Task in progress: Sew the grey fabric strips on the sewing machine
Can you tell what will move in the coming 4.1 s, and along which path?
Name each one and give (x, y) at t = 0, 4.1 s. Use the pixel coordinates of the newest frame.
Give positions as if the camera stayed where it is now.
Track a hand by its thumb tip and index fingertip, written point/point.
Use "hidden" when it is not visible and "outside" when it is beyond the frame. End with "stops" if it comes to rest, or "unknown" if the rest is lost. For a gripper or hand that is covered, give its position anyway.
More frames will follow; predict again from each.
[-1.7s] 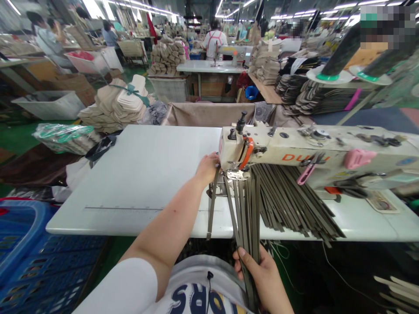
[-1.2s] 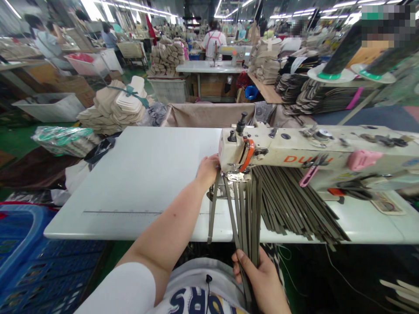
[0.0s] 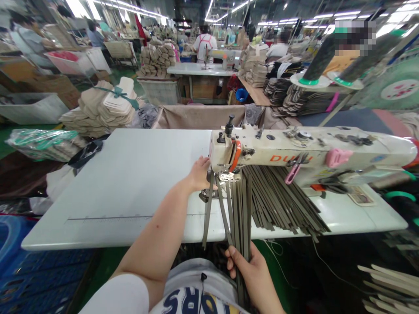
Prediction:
right hand: (229, 242)/(229, 252) (235, 252)/(235, 262)

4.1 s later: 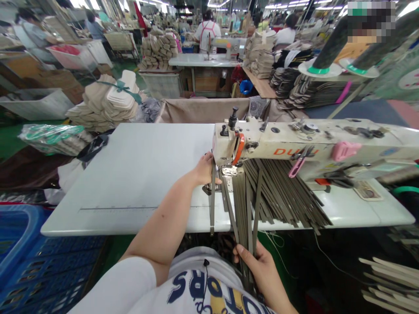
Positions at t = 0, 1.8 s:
right hand: (237, 242)/(237, 251) (231, 233)/(235, 241)

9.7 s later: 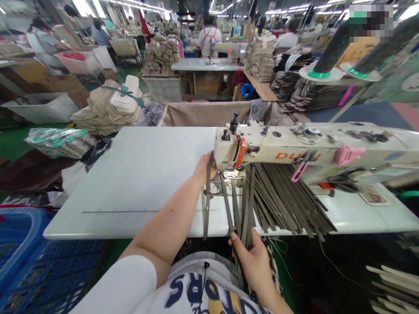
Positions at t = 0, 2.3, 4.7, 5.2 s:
single grey fabric strip: (228, 208) (232, 216) hidden (223, 185)
left hand: (218, 164)/(223, 160) (217, 176)/(217, 159) unknown
right hand: (231, 229)/(235, 233) (241, 243)/(241, 256) (241, 238)/(235, 239) (241, 242)/(239, 249)

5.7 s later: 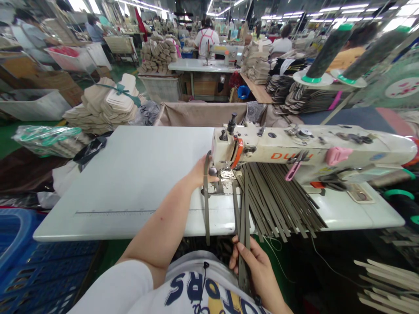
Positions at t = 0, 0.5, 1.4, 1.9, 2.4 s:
bundle of grey fabric strips: (244, 230) (245, 230) (248, 230) (251, 233) (257, 234)
right hand: (237, 241)/(233, 240) (239, 239)/(236, 246) (242, 242)/(236, 240) (244, 249)/(240, 248) (251, 249)/(246, 250)

